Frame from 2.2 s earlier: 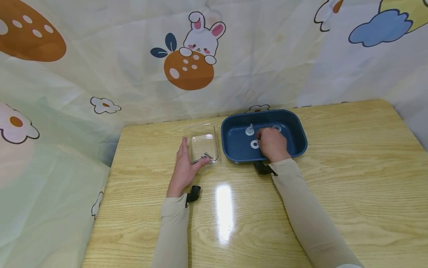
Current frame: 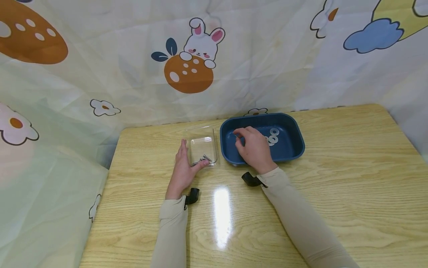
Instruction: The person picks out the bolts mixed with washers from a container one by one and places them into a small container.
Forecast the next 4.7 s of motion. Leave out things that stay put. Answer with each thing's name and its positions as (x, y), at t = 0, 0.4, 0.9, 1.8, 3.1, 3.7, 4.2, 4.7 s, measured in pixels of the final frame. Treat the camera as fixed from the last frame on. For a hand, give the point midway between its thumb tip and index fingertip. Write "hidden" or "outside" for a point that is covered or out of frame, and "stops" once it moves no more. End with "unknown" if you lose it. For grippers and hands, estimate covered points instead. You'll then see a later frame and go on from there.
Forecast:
small silver bolt: (238, 137) (229, 140) (219, 146) (208, 157) stops
right hand: (237, 136) (229, 140) (219, 146) (210, 156) (212, 151) (226, 139) (239, 133) (247, 130)

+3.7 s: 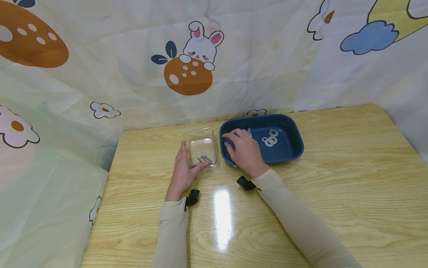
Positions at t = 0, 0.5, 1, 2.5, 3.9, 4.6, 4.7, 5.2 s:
small silver bolt: (249, 130) hidden hidden (251, 134) (242, 133) (219, 143) (217, 145) (212, 147)
right hand: (225, 140) (238, 134) (246, 131) (256, 135) (242, 134) (219, 143) (217, 144) (212, 148)

